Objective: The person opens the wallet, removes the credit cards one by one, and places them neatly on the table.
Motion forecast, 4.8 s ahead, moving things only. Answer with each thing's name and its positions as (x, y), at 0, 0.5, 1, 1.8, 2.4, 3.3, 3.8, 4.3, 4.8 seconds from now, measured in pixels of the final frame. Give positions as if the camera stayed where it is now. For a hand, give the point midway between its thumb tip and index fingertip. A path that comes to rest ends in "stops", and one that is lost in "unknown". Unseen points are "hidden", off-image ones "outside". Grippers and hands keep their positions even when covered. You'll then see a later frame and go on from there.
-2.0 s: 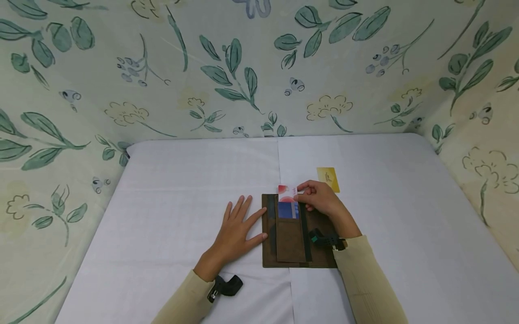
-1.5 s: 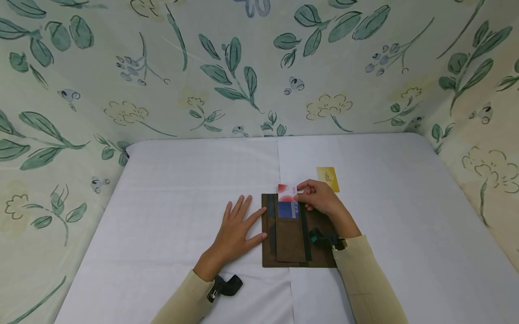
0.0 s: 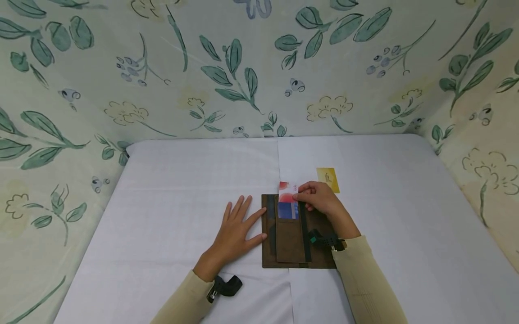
red and white card: (288, 193) (288, 192) (288, 191) (288, 190) (289, 189) (304, 180) (323, 176) (341, 177) (349, 178)
right hand: (300, 194) (300, 194) (300, 196) (300, 192) (302, 191) (318, 179) (337, 174) (356, 173) (366, 174)

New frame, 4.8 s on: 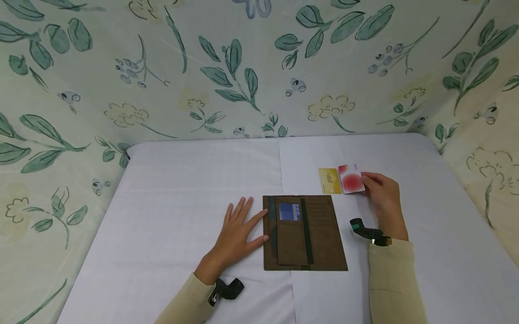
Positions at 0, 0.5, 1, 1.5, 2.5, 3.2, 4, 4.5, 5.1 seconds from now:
right hand: (368, 174) (367, 174) (367, 174) (368, 174) (346, 171) (310, 192) (302, 204) stops

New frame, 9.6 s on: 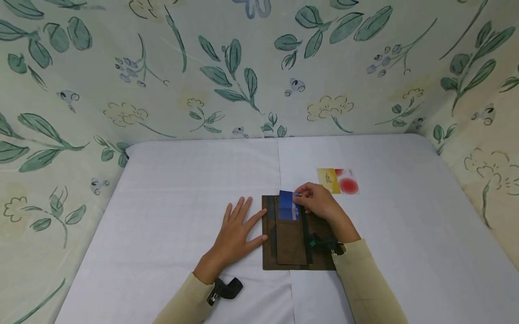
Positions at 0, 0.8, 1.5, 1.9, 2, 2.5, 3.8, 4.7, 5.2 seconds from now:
blue card with pale stripe: (288, 200) (288, 199) (288, 198) (288, 197) (289, 196) (287, 195) (320, 173) (369, 174) (370, 181)
right hand: (299, 196) (299, 197) (298, 198) (299, 196) (299, 195) (299, 193) (334, 174) (384, 172) (387, 176)

